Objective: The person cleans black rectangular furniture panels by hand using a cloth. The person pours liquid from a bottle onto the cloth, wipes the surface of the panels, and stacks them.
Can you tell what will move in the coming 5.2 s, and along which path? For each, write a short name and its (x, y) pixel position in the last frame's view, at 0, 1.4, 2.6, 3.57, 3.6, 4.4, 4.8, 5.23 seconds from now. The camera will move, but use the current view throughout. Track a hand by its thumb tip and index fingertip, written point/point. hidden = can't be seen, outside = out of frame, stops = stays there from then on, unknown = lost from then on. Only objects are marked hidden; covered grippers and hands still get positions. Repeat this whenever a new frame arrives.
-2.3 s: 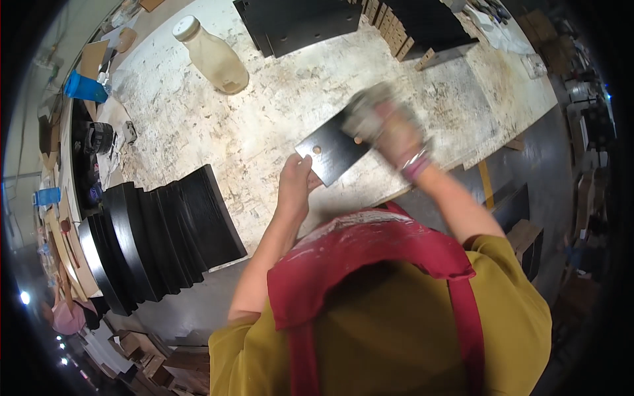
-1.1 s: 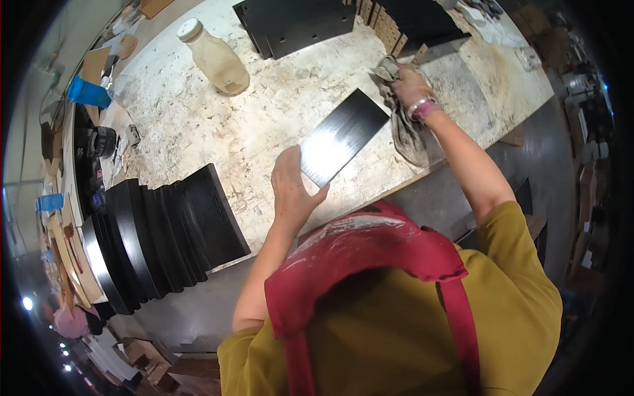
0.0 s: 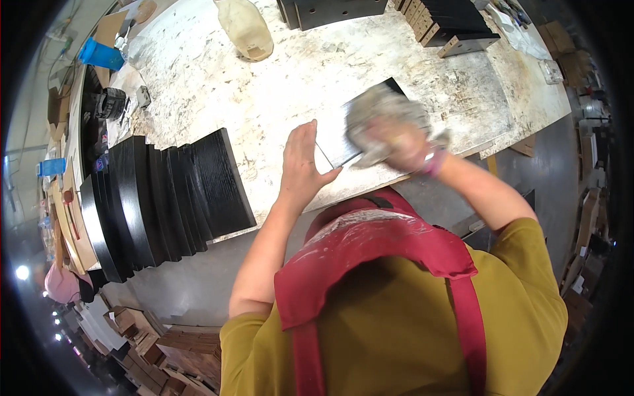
stained grey cloth: (378, 117) (493, 87) (432, 78) (467, 110) (465, 113) (451, 129) (461, 131) (470, 115)
plastic bottle with white cap: (244, 27) (244, 27) (244, 27) (244, 27) (244, 27) (398, 73) (398, 83) (264, 26)
black rectangular panel: hidden (490, 43) (459, 100) (436, 99) stops
left hand: (337, 169)/(315, 122) (443, 59)/(430, 43) (402, 124)/(401, 118) (257, 79)/(233, 72) (248, 68)/(216, 61) (384, 82)/(418, 70) (381, 95)/(415, 77) (280, 39)/(239, 12)
right hand: (377, 142)/(368, 127) (486, 61)/(481, 45) (428, 97)/(421, 89) (500, 116)/(489, 102) (494, 118)/(482, 104) (476, 116)/(448, 99) (459, 121)/(442, 96) (504, 109)/(479, 89)

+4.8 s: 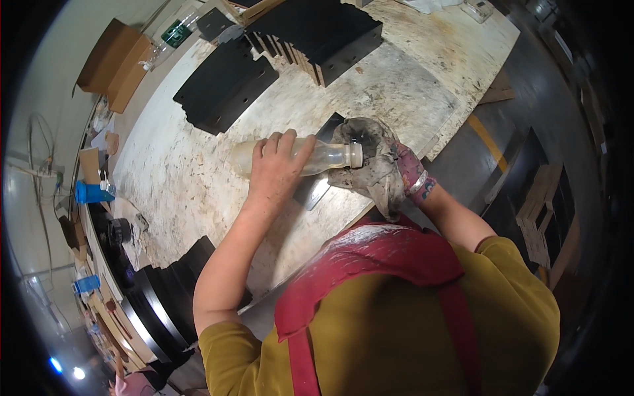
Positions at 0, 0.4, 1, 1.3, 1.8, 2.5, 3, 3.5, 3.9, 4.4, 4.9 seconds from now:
stained grey cloth: (373, 163) (388, 132) (323, 134) (335, 131) (391, 132) (349, 156) (355, 146) (335, 149) (359, 147) (393, 155) (356, 128)
plastic bottle with white cap: (295, 156) (188, 156) (184, 166) stops
black rectangular panel: (317, 180) (317, 180) (282, 198) (277, 199) (296, 168) (281, 165) (283, 182) (271, 205) (281, 180) (303, 168) (287, 182)
left hand: (294, 167)/(311, 137) (206, 156)/(168, 149) (319, 203)/(281, 171) (321, 202)/(280, 172) (319, 202)/(282, 172) (319, 202)/(282, 173) (319, 202)/(280, 170) (315, 199)/(271, 171) stops
right hand: (362, 159)/(343, 139) (420, 105)/(386, 100) (297, 165)/(296, 151) (302, 153)/(298, 149) (356, 100)/(358, 94) (317, 198)/(307, 191) (328, 167)/(319, 155) (285, 172)/(280, 162) (338, 151)/(331, 146) (376, 125)/(372, 115) (317, 144)/(313, 134)

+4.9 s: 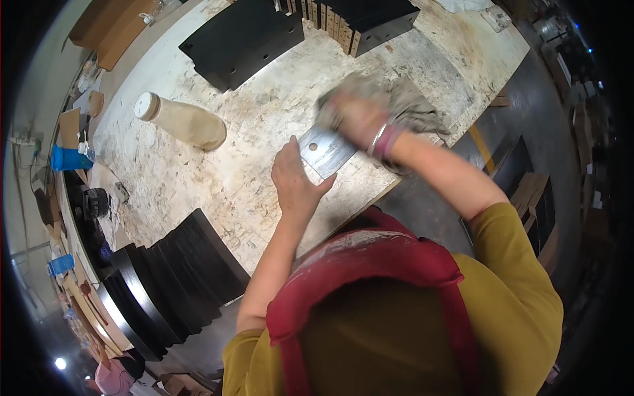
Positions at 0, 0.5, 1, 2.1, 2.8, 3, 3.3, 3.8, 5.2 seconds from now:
stained grey cloth: (384, 103) (379, 120) (398, 122) (419, 109) (447, 111) (387, 137) (413, 110) (409, 102) (389, 95)
black rectangular panel: (334, 144) (326, 156) (344, 131) (343, 127) (359, 124) (360, 103) (360, 156) (354, 157) (296, 158)
left hand: (328, 176)/(291, 138) (330, 175)/(292, 138) (327, 176)/(288, 138) (328, 177)/(291, 137) (349, 157)/(337, 137) (318, 163)/(349, 163) (322, 168)/(363, 167) (309, 171)/(349, 169) (134, 178)/(133, 180)
right hand: (341, 114)/(337, 103) (331, 120)/(329, 113) (358, 89)/(355, 82) (385, 106)/(381, 89) (437, 92)/(442, 78) (352, 193)/(332, 179) (385, 84)/(383, 70) (400, 71)/(404, 61) (300, 160)/(289, 150)

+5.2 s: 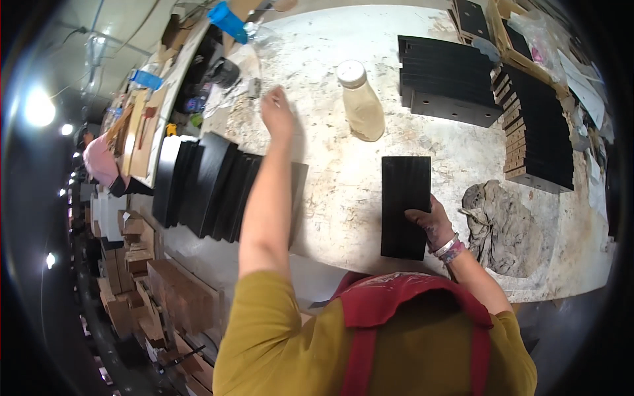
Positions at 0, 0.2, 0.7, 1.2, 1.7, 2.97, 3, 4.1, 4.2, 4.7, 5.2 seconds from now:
black rectangular panel: (406, 207) (407, 206) (400, 208) (404, 229) (400, 236) (390, 235) (389, 236) (424, 182) (430, 184) (440, 190) (449, 191)
small grey sanding block: (254, 88) (248, 90) (237, 94) (343, 169) (346, 194) (364, 186) (370, 185) (418, 243) (390, 225) (273, 98) (274, 87)
left hand: (279, 94)/(276, 93) (256, 81)/(237, 81) (248, 81)/(236, 86) (341, 177)/(337, 151) (347, 201)/(342, 175) (366, 201)/(361, 176) (372, 200)/(366, 175) (401, 255)/(416, 246) (381, 236)/(385, 221) (281, 96)/(271, 93) (303, 115)/(305, 111)
right hand: (409, 213)/(408, 196) (407, 217)/(408, 195) (406, 218)/(403, 196) (412, 236)/(400, 215) (419, 245)/(404, 215) (396, 243)/(389, 221) (396, 243)/(389, 222) (445, 180)/(436, 168) (450, 181)/(439, 171) (450, 198)/(445, 184) (463, 209)/(455, 189)

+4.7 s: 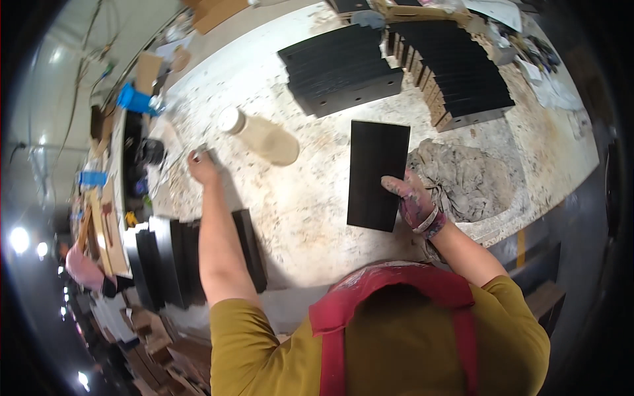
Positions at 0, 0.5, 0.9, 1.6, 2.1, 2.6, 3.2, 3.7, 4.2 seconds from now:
stained grey cloth: (462, 181) (462, 181) (462, 181) (381, 210) (466, 175) stops
black rectangular panel: (377, 175) (387, 172) (366, 186) (358, 257) (362, 212) (311, 230) (248, 245) (253, 242) (244, 244)
left hand: (206, 147)/(198, 148) (223, 162)/(225, 158) (346, 235)/(341, 217) (351, 248)/(349, 237) (328, 249)/(322, 227) (282, 229)/(278, 210) (244, 277)/(229, 263) (248, 288)/(240, 280) (268, 279)/(263, 263)
right hand: (390, 179)/(382, 167) (406, 183)/(392, 167) (406, 197)/(399, 188) (357, 231)/(349, 217) (440, 192)/(434, 182) (370, 244)/(346, 215) (294, 231)/(288, 239) (267, 255)/(261, 242) (269, 267)/(270, 258)

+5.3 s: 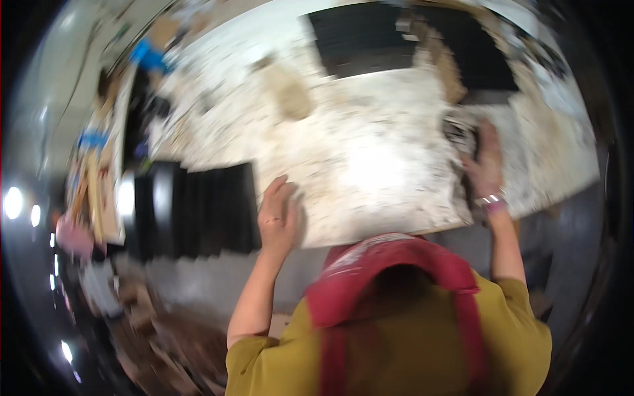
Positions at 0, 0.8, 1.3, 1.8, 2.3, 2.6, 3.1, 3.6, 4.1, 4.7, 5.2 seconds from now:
stained grey cloth: (461, 144) (508, 117) (499, 137) (490, 148) (483, 161) (441, 161) (482, 150) (482, 176) (478, 174) (477, 188) (491, 181)
plastic bottle with white cap: (284, 89) (284, 89) (284, 89) (284, 89) (284, 89) (284, 89) (284, 89) (284, 89) (440, 137) (444, 139) (290, 56)
pair of black rectangular panels: hidden (492, 97) (451, 129) (427, 139) (425, 152) (414, 155) (423, 152) (417, 160) stops
left hand: (294, 202)/(294, 184) (455, 101)/(445, 85) (415, 128)/(406, 130) (397, 184)/(380, 130) (397, 186)/(394, 137) (398, 184)/(389, 139) (398, 184)/(388, 137) (276, 105)/(240, 94) (408, 144)/(430, 108) (409, 140)/(446, 119) (301, 64)/(272, 47)
right hand: (460, 155)/(478, 124) (518, 105)/(513, 97) (515, 143)/(509, 124) (491, 137)/(494, 121) (481, 134)/(477, 122) (438, 132)/(439, 124) (484, 129)/(487, 122) (493, 169)/(507, 155) (501, 179)/(489, 157) (501, 179)/(482, 160) (515, 177)/(502, 156)

